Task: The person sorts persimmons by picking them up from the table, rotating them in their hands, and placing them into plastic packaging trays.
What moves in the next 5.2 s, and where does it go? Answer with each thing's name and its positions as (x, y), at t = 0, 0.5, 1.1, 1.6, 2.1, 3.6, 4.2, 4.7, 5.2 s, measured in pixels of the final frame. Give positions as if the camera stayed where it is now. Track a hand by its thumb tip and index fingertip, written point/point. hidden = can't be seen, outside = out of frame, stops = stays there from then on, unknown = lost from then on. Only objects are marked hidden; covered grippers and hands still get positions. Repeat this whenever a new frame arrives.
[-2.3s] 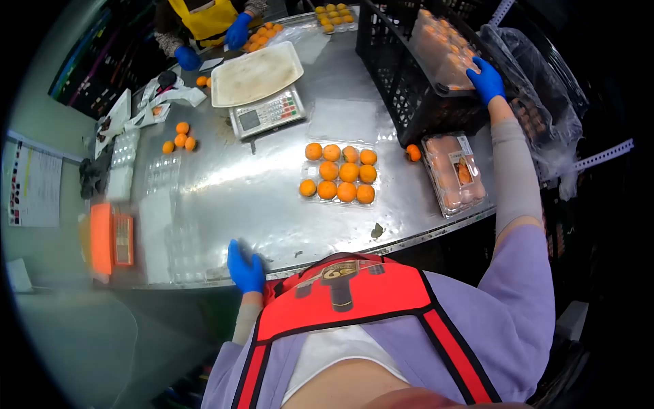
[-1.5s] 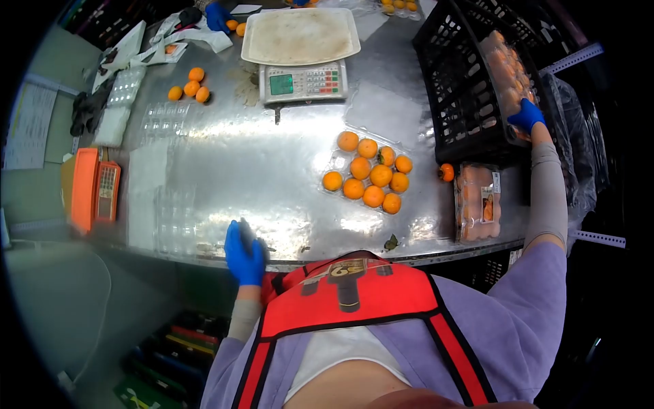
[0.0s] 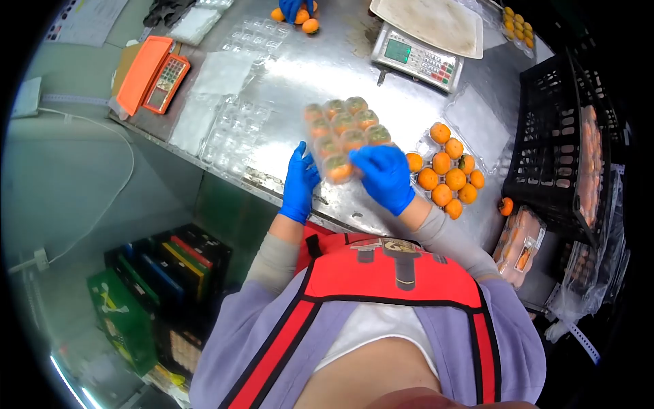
clear plastic clamshell tray of persimmons: (345, 136) (341, 136) (344, 134) (344, 125) (388, 147) (327, 121) (325, 118) stops
left hand: (302, 153)/(307, 142) (314, 135)/(299, 123) (323, 132)/(300, 115) (336, 117)/(324, 95) (375, 178)/(383, 138) (352, 150)/(334, 104) (347, 151)/(347, 114) (334, 152)/(333, 149) (353, 147)/(345, 144)
right hand: (361, 167)/(352, 157) (374, 190)/(376, 163) (381, 176)/(382, 156) (351, 182)/(347, 164) (360, 175)/(353, 165) (359, 167)/(354, 160) (353, 149)/(347, 152) (353, 142)/(349, 144) (356, 141)/(351, 144)

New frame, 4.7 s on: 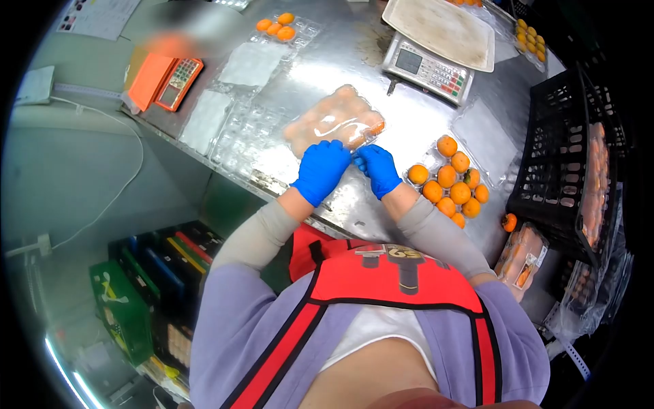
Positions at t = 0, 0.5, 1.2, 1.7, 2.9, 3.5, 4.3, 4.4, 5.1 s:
clear plastic clamshell tray of persimmons: (333, 125) (337, 123) (336, 111) (336, 112) (363, 137) (357, 141) (357, 138) (358, 139) (353, 142)
beige foam padding sheet: hidden hidden hidden hidden hidden (351, 97) (326, 70) (326, 70) (335, 70)
left hand: (340, 160)/(339, 157) (359, 156)/(351, 153) (351, 136)/(343, 134) (352, 140)/(345, 138) (350, 136)/(345, 105) (311, 78)/(307, 74) (306, 74)/(282, 57) (301, 99)/(281, 80) (309, 145)/(301, 131)
right hand: (359, 151)/(356, 153) (363, 150)/(358, 153) (356, 132)/(348, 137) (356, 139)/(350, 143) (381, 180)/(372, 186) (409, 162)/(399, 157) (406, 141)/(405, 129) (404, 147)/(405, 132) (403, 159)/(402, 145)

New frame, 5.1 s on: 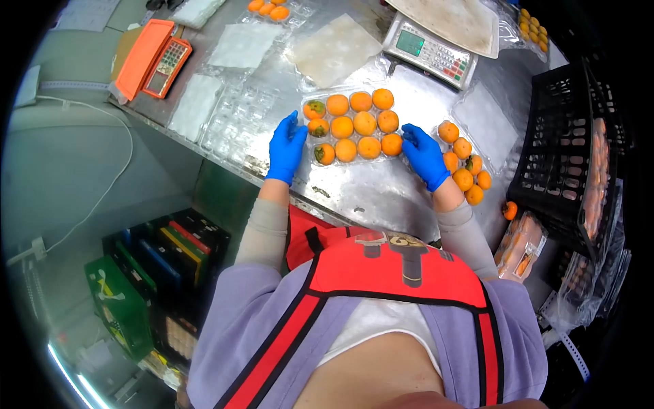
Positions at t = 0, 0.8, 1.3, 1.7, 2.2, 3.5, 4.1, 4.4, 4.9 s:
orange persimmon: (314, 109) (321, 106) (319, 108) (326, 99) (381, 122) (408, 118) (392, 117) (399, 123) (385, 108)
left hand: (306, 128)/(296, 114) (323, 118)/(315, 102) (316, 117)/(316, 99) (321, 109)/(318, 88) (380, 146)/(363, 105) (378, 132)/(358, 95) (375, 116)/(396, 100) (379, 117)/(402, 102) (385, 124)/(372, 78)
right hand: (404, 143)/(403, 128) (402, 146)/(402, 130) (402, 147)/(402, 130) (406, 140)/(402, 123) (391, 142)/(397, 104) (403, 145)/(432, 94) (392, 149)/(432, 89) (390, 146)/(425, 93) (407, 142)/(429, 93)

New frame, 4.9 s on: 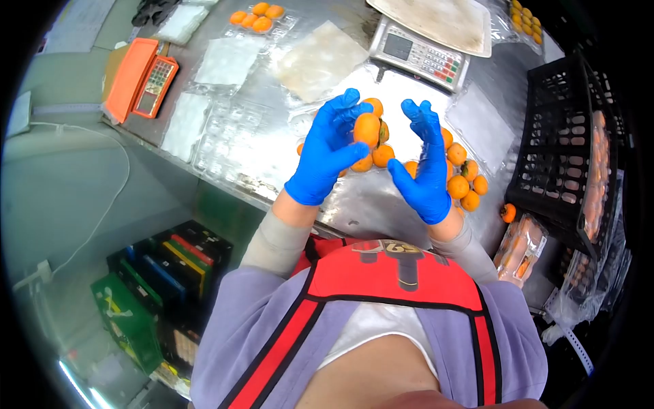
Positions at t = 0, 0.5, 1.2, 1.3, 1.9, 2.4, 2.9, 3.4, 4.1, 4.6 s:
orange persimmon: (368, 131) (269, 35) (262, 45) stops
orange persimmon: (300, 149) (300, 149) (300, 149) (300, 149) (300, 149) (307, 148) (366, 164) (426, 152) stops
left hand: (369, 147)/(355, 95) (277, 35)/(260, 28) (246, 58)/(235, 48) (244, 68)/(236, 60) (265, 88)/(258, 70) (307, 159)/(307, 140) (360, 176)/(364, 154) (345, 166)/(335, 133) (330, 179)/(323, 151) (332, 174)/(324, 143)
right hand: (394, 161)/(416, 109) (403, 141)/(423, 98) (397, 136)/(406, 100) (397, 138)/(404, 103) (398, 149)/(401, 121) (379, 169)/(379, 143) (373, 175)/(373, 143) (426, 165)/(428, 152) (439, 159)/(443, 144) (431, 161)/(434, 154)

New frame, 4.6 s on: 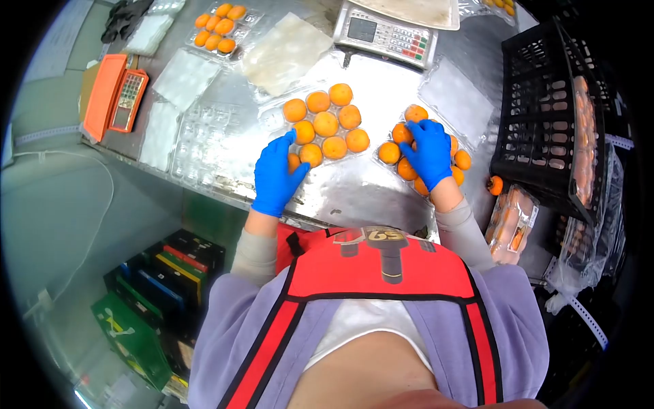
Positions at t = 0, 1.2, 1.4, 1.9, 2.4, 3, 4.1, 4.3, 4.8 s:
orange persimmon: (402, 133) (366, 139) (362, 145) (364, 147) (625, 190) hidden hidden hidden hidden
orange persimmon: (292, 163) (292, 163) (292, 163) (292, 163) (292, 163) (291, 163) (348, 142) (360, 137) (349, 139)
left hand: (307, 165)/(294, 135) (343, 127)/(364, 116) (364, 150)/(362, 122) (344, 133)/(360, 121) (294, 141)/(296, 125) (288, 166)/(276, 145) (355, 168)/(333, 119) (337, 170)/(312, 98) (350, 164)/(320, 95)
right hand: (407, 140)/(410, 133) (374, 156)/(375, 119) (371, 162)/(369, 125) (370, 162)/(368, 128) (623, 201)/(622, 187) (460, 141)/(463, 112) (349, 166)/(359, 106) (358, 163)/(389, 94) (365, 169)/(401, 95)

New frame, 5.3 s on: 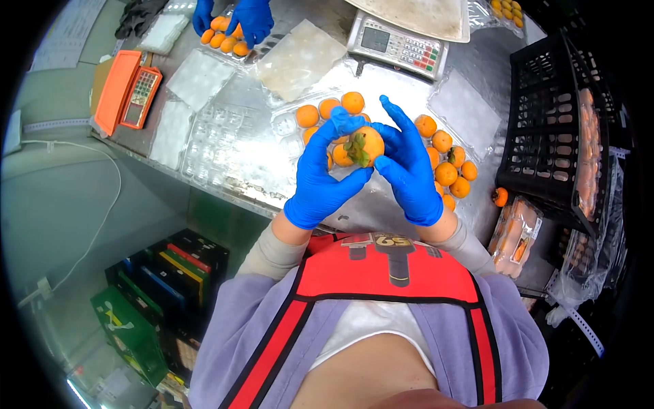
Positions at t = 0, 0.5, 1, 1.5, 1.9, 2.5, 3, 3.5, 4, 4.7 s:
orange persimmon: (365, 146) (373, 146) (378, 150) (369, 137) (368, 139) (368, 142) (382, 143) (359, 121) (358, 118) (369, 134)
left hand: (367, 172)/(341, 114) (373, 172)/(349, 101) (380, 173)/(360, 114) (373, 161)/(351, 113) (376, 163)/(353, 115) (377, 164)/(354, 117) (383, 161)/(377, 108) (356, 126)/(348, 99) (329, 109)/(364, 107) (358, 126)/(370, 125)
right hand: (376, 163)/(387, 104) (378, 168)/(402, 101) (402, 127)/(399, 96) (373, 161)/(392, 105) (376, 163)/(389, 112) (378, 152)/(384, 116) (370, 145)/(376, 112) (414, 122)/(410, 104) (396, 138)/(396, 111) (381, 140)/(377, 112)

